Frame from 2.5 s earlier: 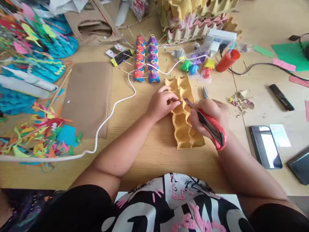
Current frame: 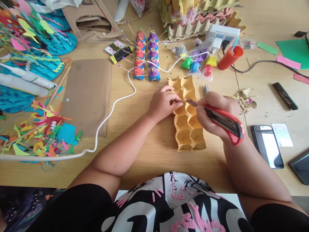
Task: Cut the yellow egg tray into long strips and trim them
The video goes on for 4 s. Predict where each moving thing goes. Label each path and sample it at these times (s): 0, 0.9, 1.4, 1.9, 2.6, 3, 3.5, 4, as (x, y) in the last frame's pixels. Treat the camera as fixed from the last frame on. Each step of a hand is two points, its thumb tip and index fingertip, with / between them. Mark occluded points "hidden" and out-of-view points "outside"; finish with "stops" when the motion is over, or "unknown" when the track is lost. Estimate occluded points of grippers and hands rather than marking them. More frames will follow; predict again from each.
red utility knife: (220, 119) (220, 119) (213, 120) (218, 121) (219, 122) (219, 120) (216, 121) (214, 121)

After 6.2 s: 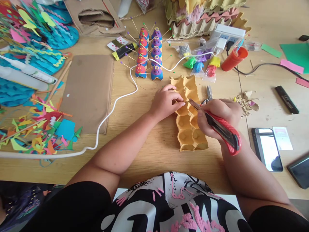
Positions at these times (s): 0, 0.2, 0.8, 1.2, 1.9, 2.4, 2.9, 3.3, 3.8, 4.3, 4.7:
red utility knife: (219, 127) (217, 126) (211, 126) (207, 127) (207, 127) (215, 126) (214, 126) (213, 125) (216, 127) stops
right hand: (197, 111)/(201, 116) (198, 111)/(202, 116) (196, 112)/(204, 119) (194, 112)/(202, 121) (195, 114)/(201, 121) (198, 111)/(203, 117) (196, 111)/(204, 117) (197, 111)/(205, 116) (198, 112)/(205, 118) (199, 112)/(206, 118) (198, 113)/(208, 119)

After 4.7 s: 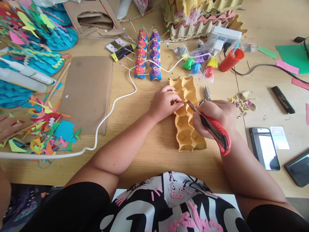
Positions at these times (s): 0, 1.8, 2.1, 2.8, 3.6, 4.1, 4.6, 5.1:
red utility knife: (212, 128) hidden (216, 127) (223, 126) (220, 125) (221, 126) (219, 126) (218, 126)

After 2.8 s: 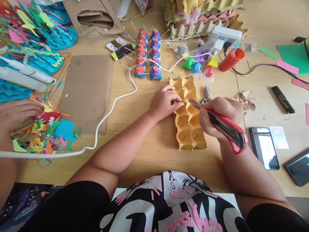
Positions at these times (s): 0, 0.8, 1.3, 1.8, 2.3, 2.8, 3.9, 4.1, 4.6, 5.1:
red utility knife: (224, 126) (220, 125) (221, 126) (220, 126) (218, 125) (211, 123) (214, 122) (214, 123) (210, 125) (211, 125)

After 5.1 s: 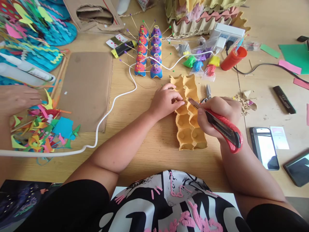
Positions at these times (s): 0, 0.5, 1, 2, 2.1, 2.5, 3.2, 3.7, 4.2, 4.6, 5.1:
red utility knife: (212, 124) (213, 123) (213, 120) (206, 113) (207, 114) (209, 111) (226, 118) (216, 118) (215, 118) (217, 118) (247, 126)

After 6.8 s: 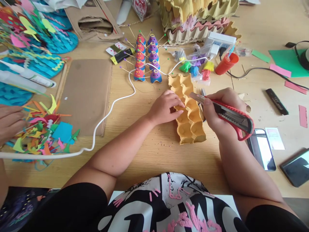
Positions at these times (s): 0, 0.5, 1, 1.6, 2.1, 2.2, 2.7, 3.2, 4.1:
red utility knife: (227, 113) (227, 115) (224, 115) (224, 116) (225, 113) (225, 113) (225, 113) (222, 114) (213, 124)
right hand: (203, 101)/(208, 103) (203, 101)/(207, 104) (202, 102)/(207, 105) (201, 102)/(205, 105) (202, 100)/(207, 104) (202, 100)/(207, 104) (201, 100)/(206, 104) (200, 100)/(204, 104) (194, 110)/(200, 115)

